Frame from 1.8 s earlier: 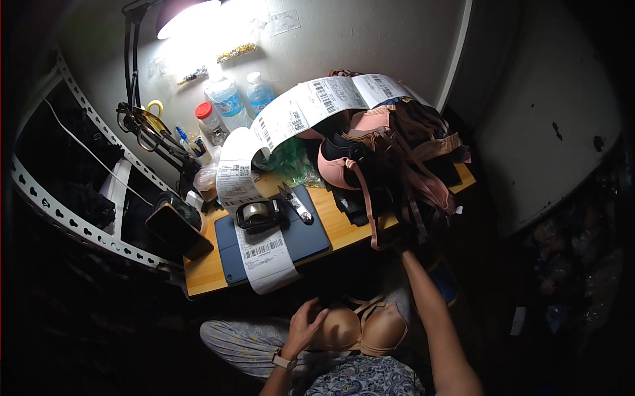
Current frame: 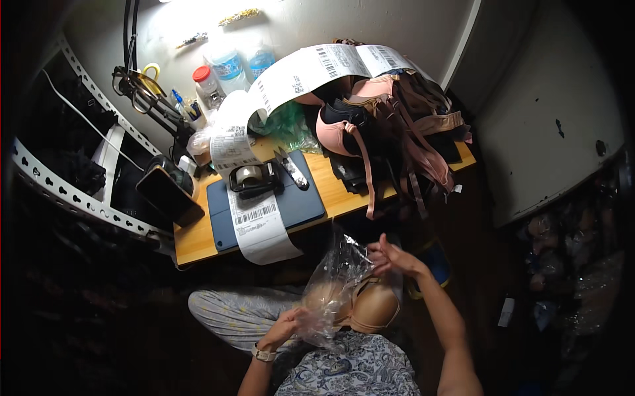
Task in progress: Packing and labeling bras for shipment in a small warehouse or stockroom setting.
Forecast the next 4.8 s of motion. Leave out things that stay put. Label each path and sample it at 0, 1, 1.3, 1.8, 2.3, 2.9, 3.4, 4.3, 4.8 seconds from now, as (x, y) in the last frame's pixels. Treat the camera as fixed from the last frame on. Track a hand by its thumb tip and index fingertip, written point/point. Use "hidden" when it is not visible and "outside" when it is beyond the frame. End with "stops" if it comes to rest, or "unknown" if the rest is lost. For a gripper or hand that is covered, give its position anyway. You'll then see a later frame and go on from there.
beige bra: (352, 305) (352, 305) (352, 305) (352, 305) (352, 305) (352, 305) (338, 311) (403, 305) (358, 283)
clear plastic bag: (342, 282) (345, 277) (357, 299) (379, 279) (360, 277) (395, 259) (380, 256) (353, 281) (360, 283)
left hand: (301, 327)/(312, 313) (293, 299)/(265, 281) (317, 290)/(304, 291) (326, 309)/(329, 272) (309, 326)/(308, 296) (339, 273)/(333, 240) (333, 269)/(329, 233) (333, 336)/(341, 293) (333, 345)/(323, 302)
right hand: (381, 236)/(367, 247) (374, 271)/(372, 264) (371, 277)/(366, 272) (364, 326)/(363, 321) (379, 228)/(391, 220) (358, 296)/(357, 293) (335, 322)/(346, 296) (398, 291)/(389, 296) (368, 289)/(367, 279)

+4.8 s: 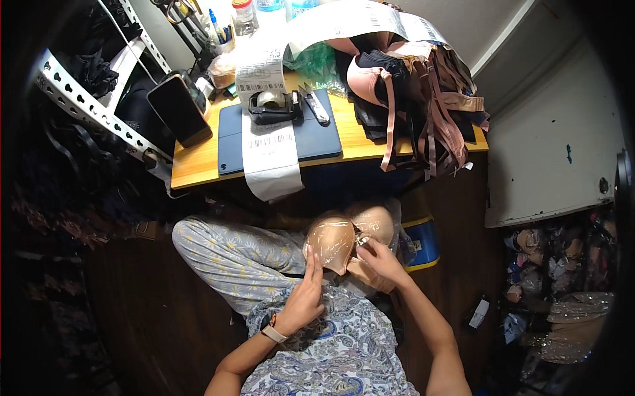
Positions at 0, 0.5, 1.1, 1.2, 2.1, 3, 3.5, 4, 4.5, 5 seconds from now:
beige bra: (349, 241) (338, 234) (340, 245) (339, 245) (339, 245) (339, 245) (337, 245) (326, 238) (354, 230) (343, 247)
clear plastic bag: (352, 241) (345, 241) (340, 253) (342, 254) (332, 252) (332, 252) (336, 251) (338, 240) (355, 233) (339, 248)
black tape dispenser: (275, 106) (275, 106) (275, 106) (275, 106) (279, 134) (274, 131) stops
left hand: (317, 301)/(316, 251) (306, 307)/(311, 259) (280, 295)/(292, 278) (282, 301)/(296, 285) (285, 155)/(259, 103) (267, 240)/(276, 215) (286, 281)/(305, 269) (301, 238)/(317, 211) (267, 242)/(286, 235) (281, 231)/(284, 250)
right hand: (360, 248)/(359, 238) (329, 244)/(325, 238) (379, 287)/(387, 261) (385, 301)/(382, 283) (289, 132)/(303, 135) (395, 200)/(402, 215) (386, 284)/(384, 275) (413, 240)/(392, 242) (436, 257)/(419, 253) (398, 246)/(394, 264)

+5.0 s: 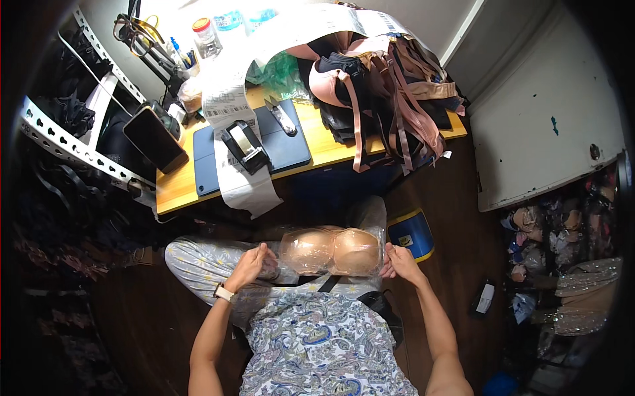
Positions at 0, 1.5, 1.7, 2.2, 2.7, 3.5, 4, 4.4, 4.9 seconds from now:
beige bra: (331, 251) (337, 254) (338, 252) (333, 252) (305, 260) (305, 260) (302, 245) (287, 240) (264, 254)
clear plastic bag: (327, 252) (327, 255) (330, 253) (331, 254) (292, 263) (292, 263) (287, 238) (283, 239) (256, 250)
left hand: (267, 243)/(274, 260) (352, 259)/(349, 240) (353, 258)/(353, 235) (316, 249)/(300, 235) (253, 167)/(237, 123) (273, 219)/(272, 207) (258, 248)/(273, 237) (281, 237)/(278, 231) (235, 242)/(239, 240)
right hand: (387, 244)/(386, 262) (325, 228)/(332, 222) (369, 243)/(382, 230) (356, 258)/(369, 250) (256, 147)/(269, 148) (359, 165)/(338, 190) (290, 229)/(290, 199) (316, 233)/(308, 228) (318, 233)/(334, 233)

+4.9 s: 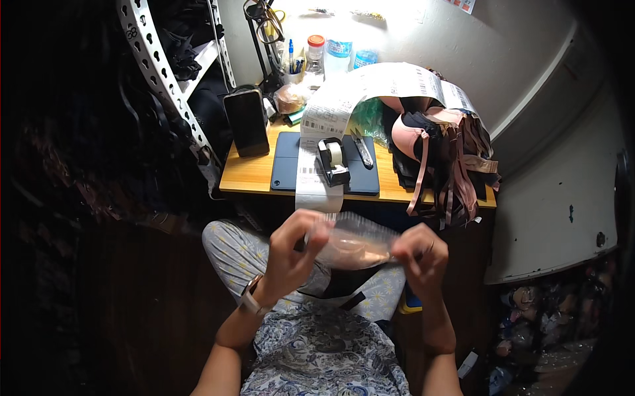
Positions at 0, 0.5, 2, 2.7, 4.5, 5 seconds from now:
beige bra: (352, 249) (331, 270) (326, 272) (359, 292) (355, 302) (376, 313)
clear plastic bag: (353, 243) (331, 273) (326, 275) (361, 292) (355, 301) (378, 314)
black poly mailer: hidden hidden hidden (405, 165) (308, 284) (333, 272)
left hand: (327, 233)/(325, 234) (308, 274)/(302, 276) (304, 266)/(296, 271) (339, 280)/(320, 276) (291, 270)/(289, 274) (315, 282)/(313, 273)
right hand: (390, 247)/(399, 252) (349, 274)/(352, 282) (338, 280)/(329, 266) (411, 159)/(409, 152) (352, 285)/(359, 278) (372, 280)/(355, 275)

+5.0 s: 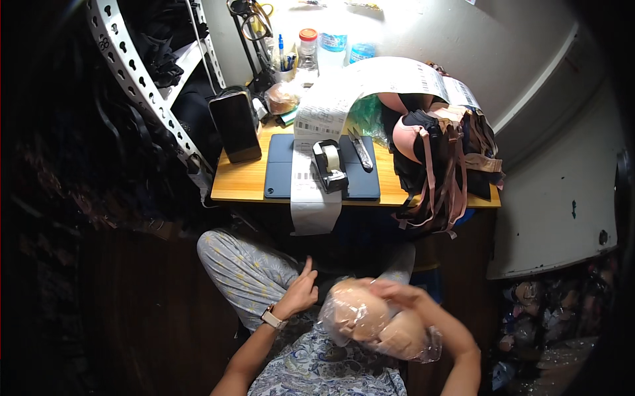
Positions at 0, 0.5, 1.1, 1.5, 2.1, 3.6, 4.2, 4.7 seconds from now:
beige bra: (377, 320) (360, 303) (340, 293) (327, 251) (331, 267) (329, 282) (331, 280) hidden
clear plastic bag: (379, 322) (361, 306) (341, 297) (327, 252) (331, 267) (329, 282) (331, 280) hidden
black poly mailer: (332, 277) (341, 266) (333, 250) (330, 276) (330, 277) (329, 283) (331, 271) (325, 271)
left hand: (314, 289)/(312, 280) (336, 299)/(336, 283) (307, 295)/(301, 252) (308, 281)/(299, 236) (303, 266)/(302, 257) (296, 294)/(302, 300) (302, 289)/(309, 280) (300, 283)/(291, 290)
right hand: (372, 287)/(355, 281) (366, 264)/(360, 266) (372, 258)/(374, 256) (364, 241)/(366, 241) (368, 270)/(369, 268) (369, 300)/(359, 287) (365, 296)/(362, 291) (349, 278)/(358, 293)

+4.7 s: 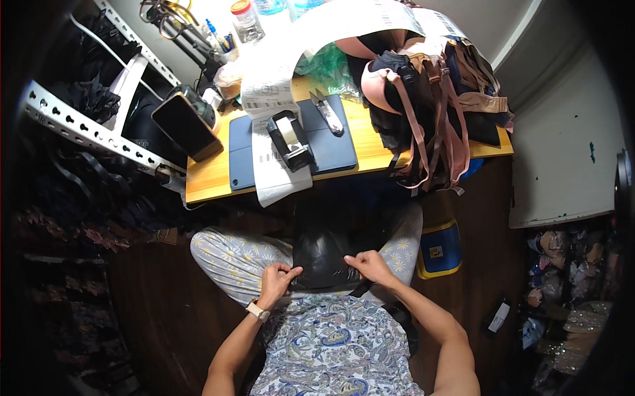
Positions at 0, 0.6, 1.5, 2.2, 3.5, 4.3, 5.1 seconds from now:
black tape dispenser: (290, 141) (290, 141) (290, 141) (290, 136) (240, 71) (286, 118) (286, 118)
black poly mailer: (323, 249) (358, 268) (366, 265) (343, 278) stops
strip of shipping labels: (269, 77) (269, 77) (269, 77) (269, 77) (258, 109) (250, 83) (255, 81)
blue swing lid of yellow-rimmed bin: (440, 248) (451, 252) (456, 248) stops
left hand: (298, 267)/(291, 275) (318, 272)/(315, 271) (344, 226)/(340, 221) (333, 225)/(320, 211) (283, 191)/(281, 169) (277, 186)/(270, 161) (290, 201)/(265, 159)
right hand: (350, 254)/(362, 267) (417, 248)/(423, 240) (343, 279)/(331, 263) (283, 153)/(302, 117) (234, 72)/(241, 70) (286, 139)/(288, 102) (313, 342)/(313, 331)

